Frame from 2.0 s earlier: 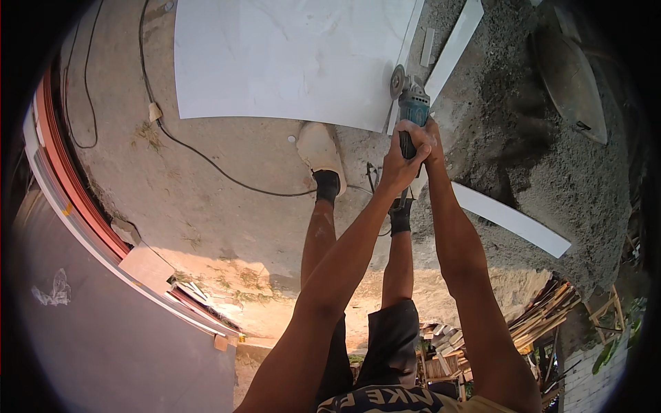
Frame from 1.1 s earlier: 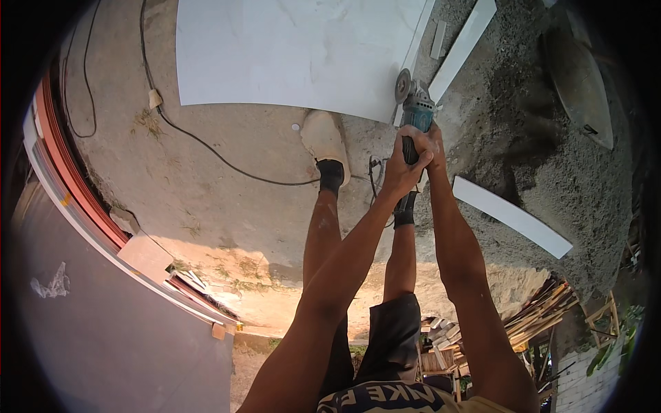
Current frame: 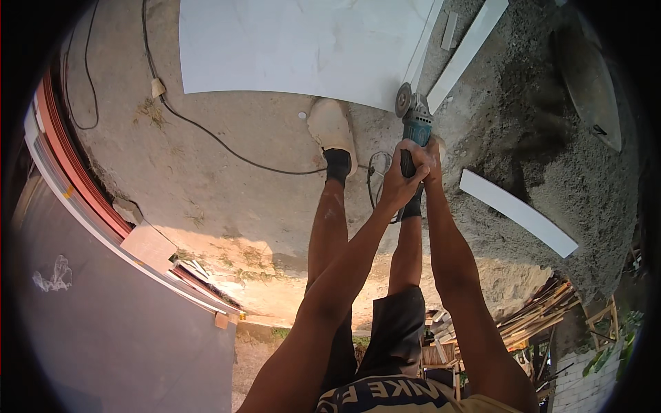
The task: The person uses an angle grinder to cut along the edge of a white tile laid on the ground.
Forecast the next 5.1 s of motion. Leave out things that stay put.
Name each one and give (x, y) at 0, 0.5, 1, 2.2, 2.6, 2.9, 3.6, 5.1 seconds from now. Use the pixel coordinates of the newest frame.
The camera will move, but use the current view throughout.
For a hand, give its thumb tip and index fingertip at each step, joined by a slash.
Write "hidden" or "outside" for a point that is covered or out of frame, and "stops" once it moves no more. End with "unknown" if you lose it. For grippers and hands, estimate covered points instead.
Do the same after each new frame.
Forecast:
teal angle grinder: (415, 126) (411, 137) (396, 161) (404, 146) (408, 142) (408, 135) (411, 124) (418, 114)
left hand: (427, 169)/(404, 144) (421, 178)/(396, 154) (409, 198)/(390, 176) (412, 181)/(396, 164) (415, 178)/(397, 158) (417, 173)/(399, 155) (423, 161)/(404, 144) (431, 148)/(411, 134)
right hand: (409, 146)/(411, 138) (404, 152)/(409, 152) (394, 172)/(398, 161) (398, 160)/(404, 152) (400, 157)/(406, 150) (400, 153)/(406, 146) (406, 142)/(412, 137) (412, 129)/(415, 125)

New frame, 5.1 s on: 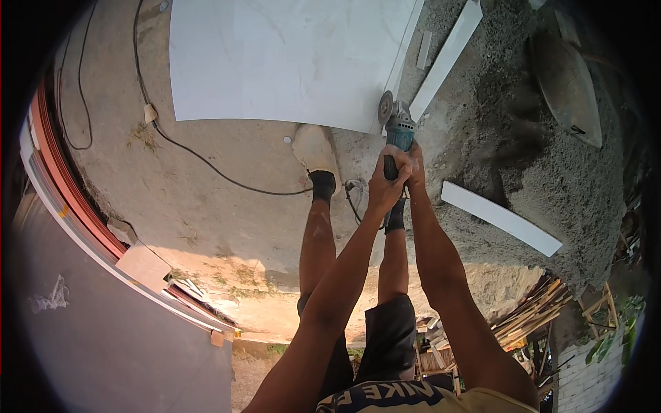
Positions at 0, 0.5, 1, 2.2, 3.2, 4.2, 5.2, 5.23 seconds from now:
teal angle grinder: (398, 133) (404, 122) (403, 108) (422, 78) (433, 50) (443, 22) outside outside
left hand: (410, 166)/(392, 153) (415, 156)/(398, 143) (426, 140)/(403, 126) (438, 106)/(417, 101) (455, 75)/(426, 71) (466, 42)/(437, 45) (469, 15)/(444, 19) (468, 13)/(443, 17)
right hand: (392, 148)/(395, 144) (395, 138)/(399, 134) (403, 124)/(406, 121) (413, 96)/(414, 97) (422, 75)/(425, 67) (432, 49)/(429, 42) (442, 17)/(438, 13) (440, 15)/(436, 11)

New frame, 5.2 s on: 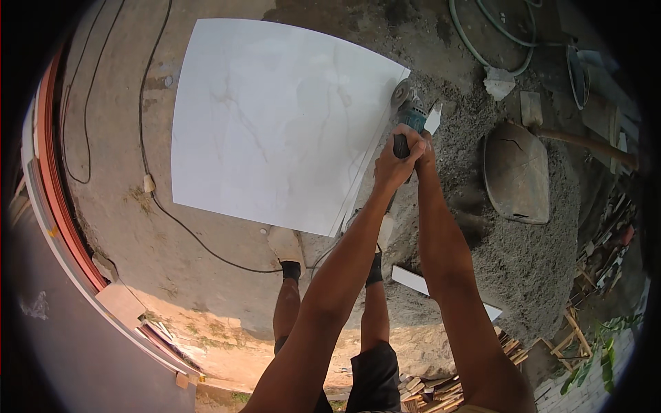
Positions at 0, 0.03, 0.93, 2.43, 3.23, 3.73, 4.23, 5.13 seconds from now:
teal angle grinder: (410, 117) (413, 115) (423, 96) (448, 160) (451, 176) (432, 139) (419, 81) (418, 80)
large white marble-look tile: (279, 122) (279, 122) (279, 122) (293, 123) (284, 126) stops
left hand: (425, 144)/(407, 140) (425, 143)/(406, 138) (439, 123)/(416, 121) (347, 58)/(329, 41) (326, 162)/(324, 120) (397, 141)/(380, 146) (442, 110)/(420, 109) (436, 103)/(421, 105)
right hand: (406, 136)/(403, 131) (404, 135)/(402, 130) (415, 117)/(412, 112) (438, 166)/(438, 161) (444, 186)/(438, 185) (424, 145)/(423, 148) (408, 97)/(403, 92) (410, 100)/(404, 93)

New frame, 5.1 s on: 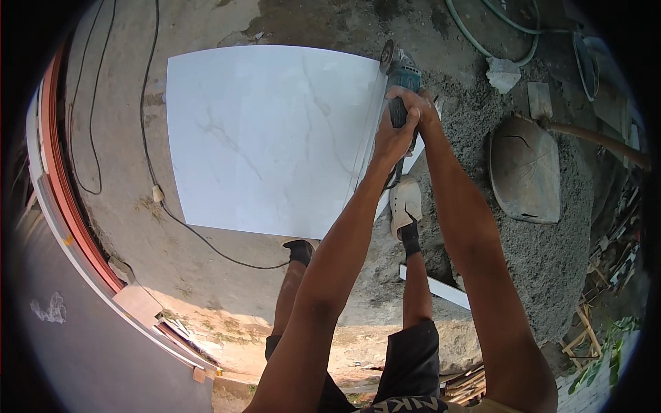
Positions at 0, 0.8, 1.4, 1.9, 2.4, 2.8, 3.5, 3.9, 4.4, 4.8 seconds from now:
teal angle grinder: (404, 82) (399, 90) (401, 95) (399, 98) (398, 104) (399, 107) (397, 107) (396, 111) (394, 115) (394, 119)
left hand: (420, 107)/(407, 108) (410, 119)/(388, 111) (414, 124)/(396, 120) (409, 128)/(394, 127) (406, 137)/(389, 129) (407, 140)/(392, 133) (406, 142)/(390, 132) (405, 145)/(390, 137) (401, 148)/(388, 142) (401, 153)/(388, 146)
right hand: (398, 102)/(392, 95) (387, 105)/(390, 105) (395, 114)/(390, 106) (391, 113)/(386, 108) (388, 124)/(383, 117) (391, 125)/(388, 119) (391, 127)/(387, 120) (391, 131)/(386, 123) (388, 134)/(384, 125) (387, 135)/(385, 134)

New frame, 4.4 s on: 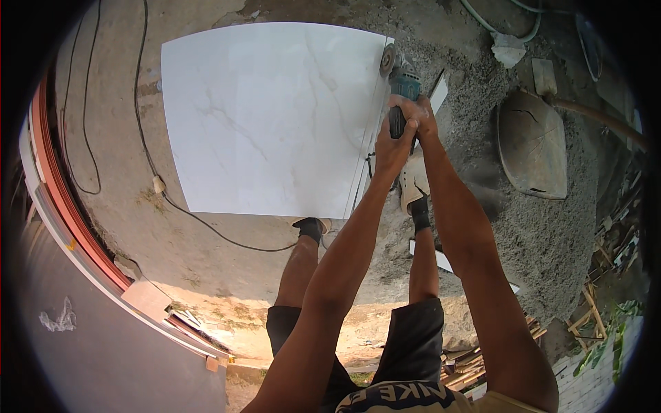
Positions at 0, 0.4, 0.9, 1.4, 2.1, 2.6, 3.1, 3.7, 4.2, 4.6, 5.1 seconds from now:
teal angle grinder: (404, 88) (403, 91) (404, 92) (403, 97) (402, 102) (401, 104) (400, 109) (399, 110) (398, 117) (399, 117) (396, 122)
left hand: (413, 120)/(398, 114) (413, 125)/(399, 119) (414, 126)/(399, 120) (412, 132)/(398, 123) (411, 137)/(399, 128) (409, 139)/(397, 130) (409, 146)/(398, 136) (408, 145)/(394, 135) (407, 153)/(393, 144) (407, 153)/(394, 145) (405, 158)/(391, 148)
right hand: (398, 106)/(393, 98) (396, 108)/(394, 107) (394, 109)/(400, 112) (395, 115)/(391, 110) (394, 117)/(392, 114) (393, 126)/(387, 120) (389, 133)/(388, 124) (389, 134)/(388, 124) (394, 151)/(386, 134) (387, 138)/(387, 131) (384, 145)/(386, 137)

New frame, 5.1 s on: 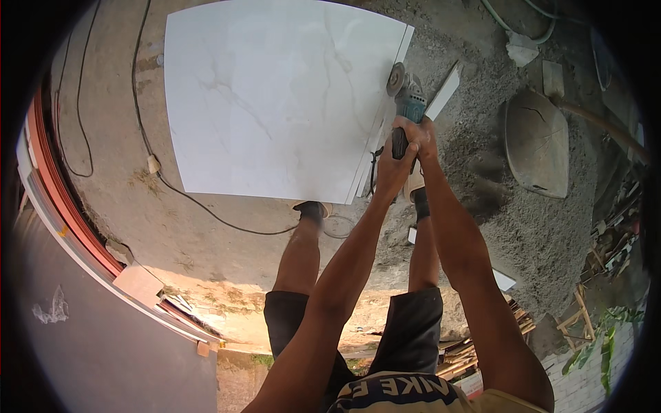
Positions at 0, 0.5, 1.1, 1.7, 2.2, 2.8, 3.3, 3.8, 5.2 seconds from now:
teal angle grinder: (409, 107) (408, 111) (408, 112) (406, 118) (403, 125) (404, 125) (403, 131) stops
left hand: (416, 145)/(401, 133) (418, 149)/(403, 138) (418, 151)/(404, 142) (414, 158)/(400, 146) (413, 164)/(401, 153) (411, 164)/(399, 152) (412, 170)/(399, 160) (409, 168)/(395, 158) (406, 172)/(396, 165)
right hand: (396, 130)/(396, 122) (399, 133)/(396, 127) (400, 138)/(399, 126) (399, 134)/(399, 133) (398, 160)/(392, 139) (395, 148)/(394, 137) (392, 160)/(393, 144) (399, 170)/(390, 142) (391, 156)/(387, 147)

